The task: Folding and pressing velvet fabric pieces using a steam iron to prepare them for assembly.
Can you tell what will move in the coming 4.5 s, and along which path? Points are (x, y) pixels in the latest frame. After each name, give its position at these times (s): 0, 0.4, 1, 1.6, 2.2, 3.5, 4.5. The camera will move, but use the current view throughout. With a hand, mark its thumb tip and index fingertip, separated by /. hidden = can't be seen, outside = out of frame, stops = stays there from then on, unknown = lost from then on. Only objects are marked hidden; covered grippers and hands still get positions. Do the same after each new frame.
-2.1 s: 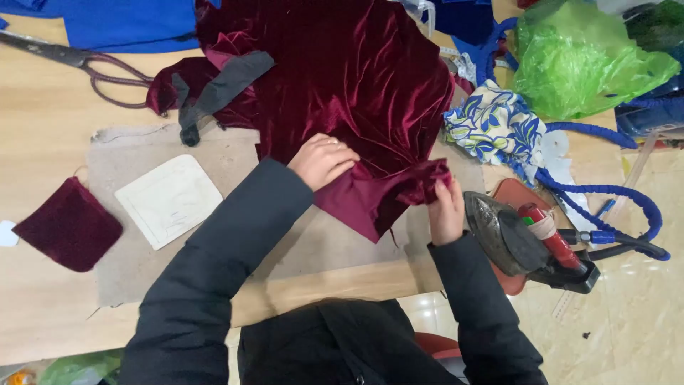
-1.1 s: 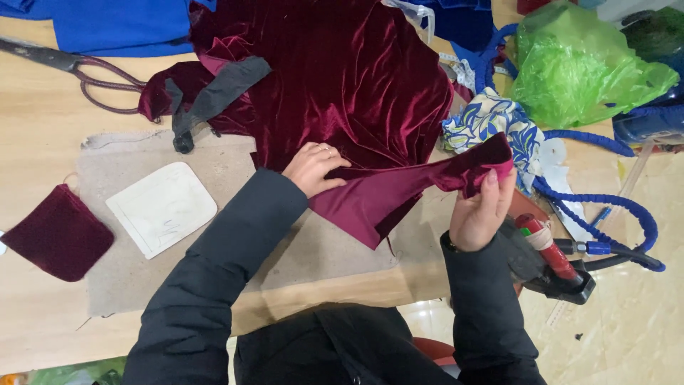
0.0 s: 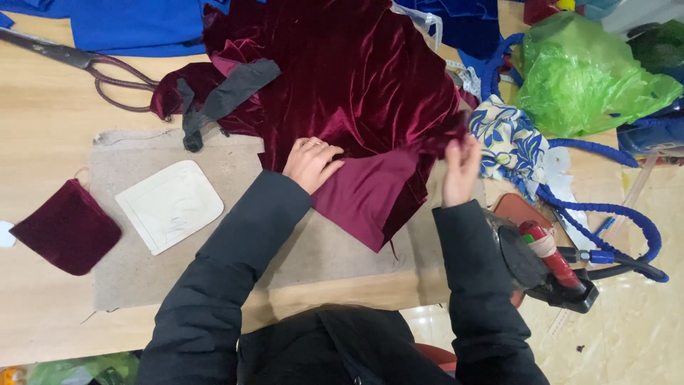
steam iron with red handle: (531, 258) (531, 258) (531, 258) (531, 258) (531, 258) (507, 252) (361, 210)
left hand: (342, 161)/(342, 152) (327, 168)/(328, 158) (366, 212)/(366, 178) (366, 250)/(372, 208) (348, 228)/(341, 190) (336, 246)/(328, 204) (284, 203)/(279, 179)
right hand: (450, 143)/(465, 131) (402, 171)/(415, 175) (397, 201)/(405, 204) (397, 207)/(403, 204) (363, 211)/(373, 180) (508, 248)/(529, 243) (358, 217)/(378, 202)

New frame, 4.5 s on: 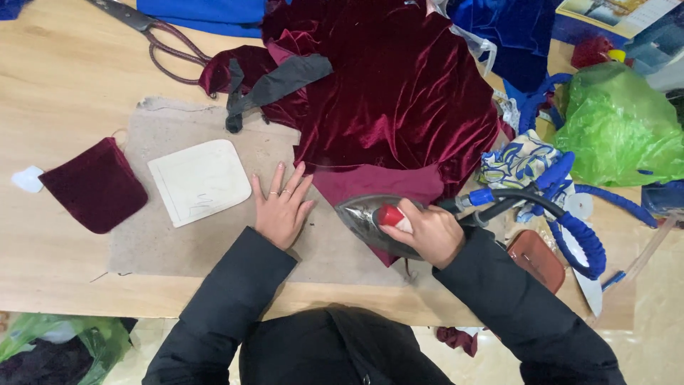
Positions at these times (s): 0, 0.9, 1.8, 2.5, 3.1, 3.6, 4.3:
steam iron with red handle: (395, 222) (392, 193) (398, 236) (395, 190) (384, 221) (433, 251) (532, 291)
left hand: (312, 200)/(311, 175) (313, 199)/(310, 176) (314, 199)/(310, 174) (314, 200)/(310, 175) (314, 199)/(310, 174) (315, 198)/(311, 174) (428, 180)/(430, 162)
right hand: (384, 228)/(407, 216) (380, 192)/(400, 178) (390, 246)/(411, 230) (382, 188)/(404, 175) (372, 228)/(396, 209) (423, 259)/(446, 243) (562, 275)/(561, 271)

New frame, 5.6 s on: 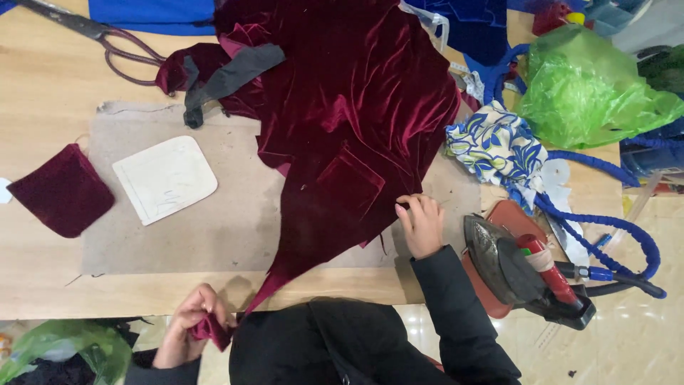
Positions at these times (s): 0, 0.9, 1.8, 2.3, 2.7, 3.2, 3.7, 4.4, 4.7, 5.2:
large burgundy velvet fabric: (353, 118) (346, 113) (346, 113) (346, 113) (344, 104) (350, 59) (361, 66) stops
burgundy velvet pocket piece: (344, 187) (346, 192) (349, 197) (186, 235) (157, 232) (157, 232) (171, 227) (163, 228) stops
left hand: (204, 313)/(210, 311) (288, 216)/(284, 208) (336, 174)/(333, 166) (152, 235)/(152, 224) (152, 261)/(128, 239) (131, 248)/(123, 244) (138, 217)/(121, 212) (90, 249)/(87, 242) (175, 278)/(152, 250) (187, 291)/(169, 259)
right hand: (399, 207)/(398, 202) (386, 185)/(387, 179) (371, 189)/(377, 181) (202, 197)/(202, 185) (262, 261)/(245, 225) (329, 102)/(315, 70) (219, 213)/(205, 193) (227, 179)/(217, 166) (204, 237)/(190, 206) (216, 280)/(190, 250)

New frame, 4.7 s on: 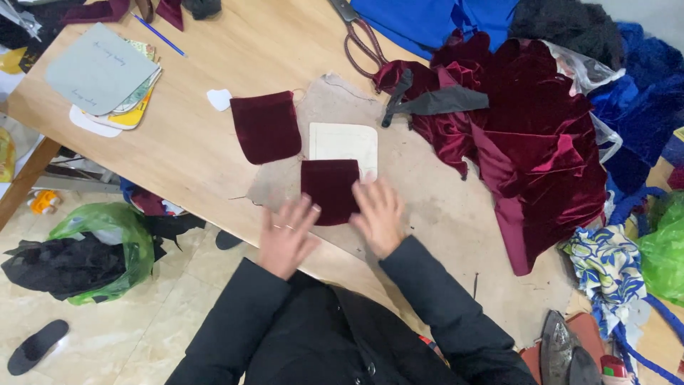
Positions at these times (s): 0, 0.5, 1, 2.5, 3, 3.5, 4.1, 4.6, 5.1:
burgundy velvet pocket piece: (266, 127) (266, 127) (266, 127) (478, 230) (506, 232) (565, 248) (565, 248) (565, 248) (458, 226)
burgundy velvet pocket piece: (330, 191) (330, 191) (330, 191) (417, 235) (417, 239) (424, 230) (420, 256) (421, 295) (417, 295)
left hand: (318, 238)/(320, 207) (326, 254)/(330, 221) (292, 213)/(289, 201) (409, 205)/(416, 188) (423, 208)/(413, 196) (418, 198)/(413, 189) (405, 260)/(404, 252) (415, 309)/(422, 307) (414, 309)/(421, 304)
right hand: (350, 215)/(354, 185) (342, 255)/(335, 220) (372, 255)/(370, 223) (471, 250)/(446, 217) (463, 241)/(458, 233) (467, 215)/(469, 210) (440, 285)/(444, 279) (462, 273)/(455, 258) (451, 215)/(461, 200)

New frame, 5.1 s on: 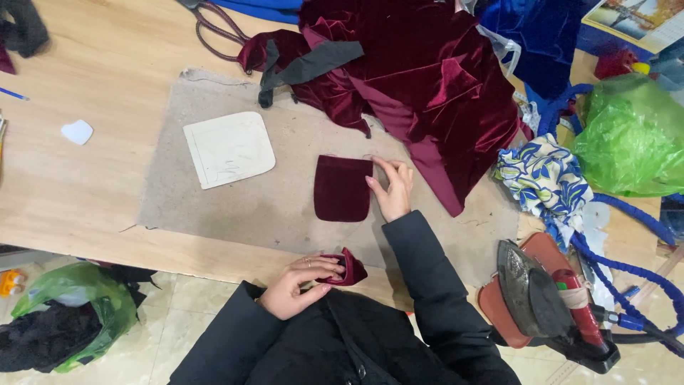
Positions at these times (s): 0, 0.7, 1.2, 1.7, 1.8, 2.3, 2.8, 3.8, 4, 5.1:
burgundy velvet pocket piece: (343, 268) (343, 269) (344, 270) (387, 260) (392, 246) (394, 243) (404, 220) stops
left hand: (332, 285)/(341, 278) (335, 284)/(346, 276) (341, 290)/(353, 283) (376, 235)/(380, 221) (349, 208)/(348, 196) (375, 223)/(364, 222) (391, 194)/(388, 188) (378, 272)/(391, 239) (377, 271)/(392, 239) (309, 210)/(305, 194)
right hand: (367, 176)/(373, 158) (362, 210)/(365, 174) (373, 216)/(373, 188) (399, 250)/(404, 231) (424, 229)/(437, 208) (423, 230)/(426, 224) (440, 206)/(443, 198) (404, 260)/(413, 228) (400, 273)/(407, 242) (421, 277)/(416, 252)

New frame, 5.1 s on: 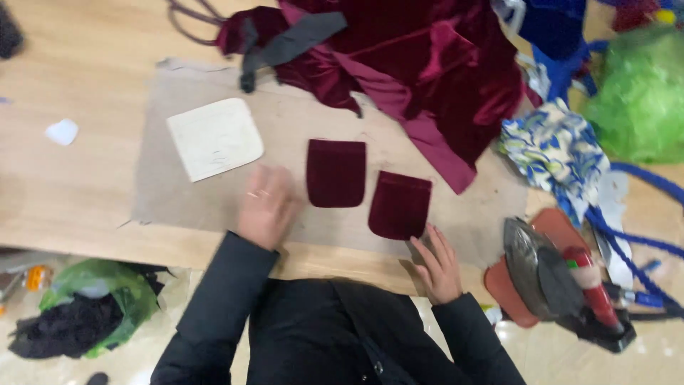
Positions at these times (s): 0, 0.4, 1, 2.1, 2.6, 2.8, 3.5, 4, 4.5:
white cardboard pocket template: (216, 138) (217, 133) (230, 138) (254, 198) (333, 170) (337, 166) (358, 167) (399, 200) (400, 202)
left hand: (297, 200)/(292, 184) (222, 165)/(221, 145) (206, 181)/(210, 160) (214, 198)/(221, 210) (295, 182)/(303, 169) (303, 183)/(309, 166) (324, 187)/(329, 166) (365, 213)/(375, 196) (365, 213)/(377, 200)
right hand: (416, 263)/(410, 238) (394, 254)/(387, 232) (358, 251)/(351, 231) (310, 222)/(303, 199) (358, 181)/(372, 161) (358, 178)/(369, 158) (382, 181)/(397, 158) (418, 214)/(432, 195) (417, 216)/(431, 203)

